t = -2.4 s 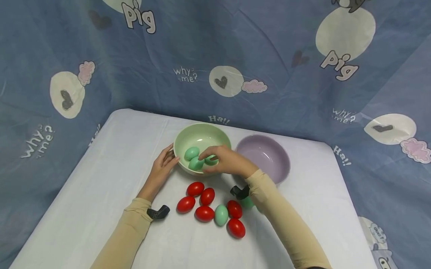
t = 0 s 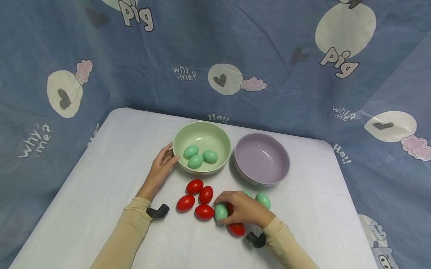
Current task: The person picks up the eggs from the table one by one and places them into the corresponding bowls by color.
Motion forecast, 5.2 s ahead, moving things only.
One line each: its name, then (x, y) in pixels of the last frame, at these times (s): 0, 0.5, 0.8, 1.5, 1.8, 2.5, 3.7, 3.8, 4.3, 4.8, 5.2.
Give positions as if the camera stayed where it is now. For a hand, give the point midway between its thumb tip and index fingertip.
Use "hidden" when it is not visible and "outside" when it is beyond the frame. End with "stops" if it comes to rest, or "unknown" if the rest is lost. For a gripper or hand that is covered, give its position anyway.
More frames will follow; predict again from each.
mint green egg: (221, 214) (221, 214) (221, 213) (222, 200) (222, 192) (216, 170) (207, 148) (207, 148) (202, 145) (199, 149) (200, 149)
right hand: (210, 214) (210, 214) (210, 213) (212, 199) (211, 193) (206, 171) (198, 147) (197, 146) (193, 145) (191, 148) (192, 148)

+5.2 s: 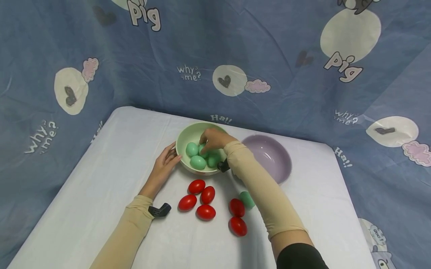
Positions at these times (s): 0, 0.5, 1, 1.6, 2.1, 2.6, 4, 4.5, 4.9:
right hand: (195, 149) (195, 147) (198, 146) (204, 154) (212, 163) (220, 176) (236, 200) stops

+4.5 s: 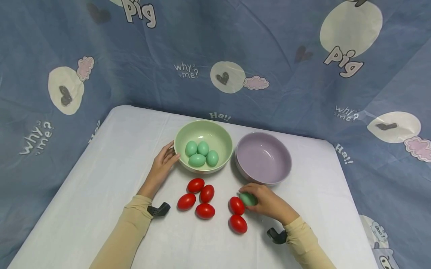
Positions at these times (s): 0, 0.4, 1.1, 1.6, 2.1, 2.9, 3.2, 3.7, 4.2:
mint green egg: (248, 199) (248, 199) (247, 196) (243, 187) (237, 174) (226, 157) (223, 153) (217, 147) (213, 144)
right hand: (236, 199) (236, 198) (235, 196) (232, 186) (226, 175) (216, 157) (213, 151) (208, 146) (204, 144)

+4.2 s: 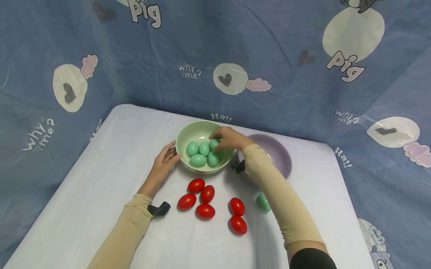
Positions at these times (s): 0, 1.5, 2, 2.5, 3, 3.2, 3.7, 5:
right hand: (206, 145) (204, 147) (205, 148) (212, 150) (220, 157) (223, 161) (231, 174) (254, 199)

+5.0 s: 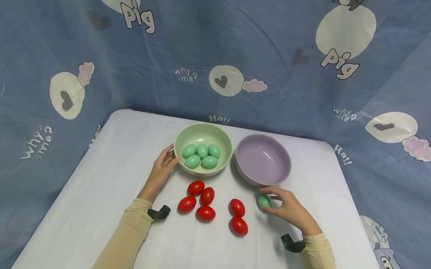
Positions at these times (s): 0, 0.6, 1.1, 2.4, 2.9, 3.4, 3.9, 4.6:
mint green egg: (263, 202) (265, 202) (265, 203) (250, 196) (238, 183) (228, 169) (221, 157) (213, 143)
right hand: (253, 200) (256, 202) (255, 203) (240, 196) (230, 185) (220, 171) (212, 156) (204, 142)

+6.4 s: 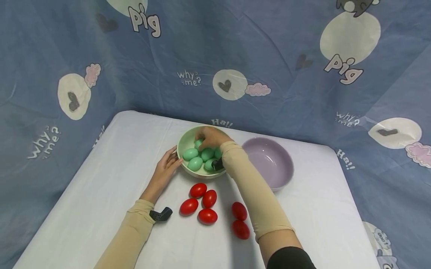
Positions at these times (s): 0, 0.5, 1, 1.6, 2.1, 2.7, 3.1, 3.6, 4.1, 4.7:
left hand: (175, 152) (174, 151) (175, 151) (174, 151) (174, 151) (170, 158) (172, 177) (185, 200) (189, 208) (189, 208)
right hand: (191, 144) (191, 145) (192, 145) (193, 149) (203, 155) (240, 161) (270, 167) (279, 173) stops

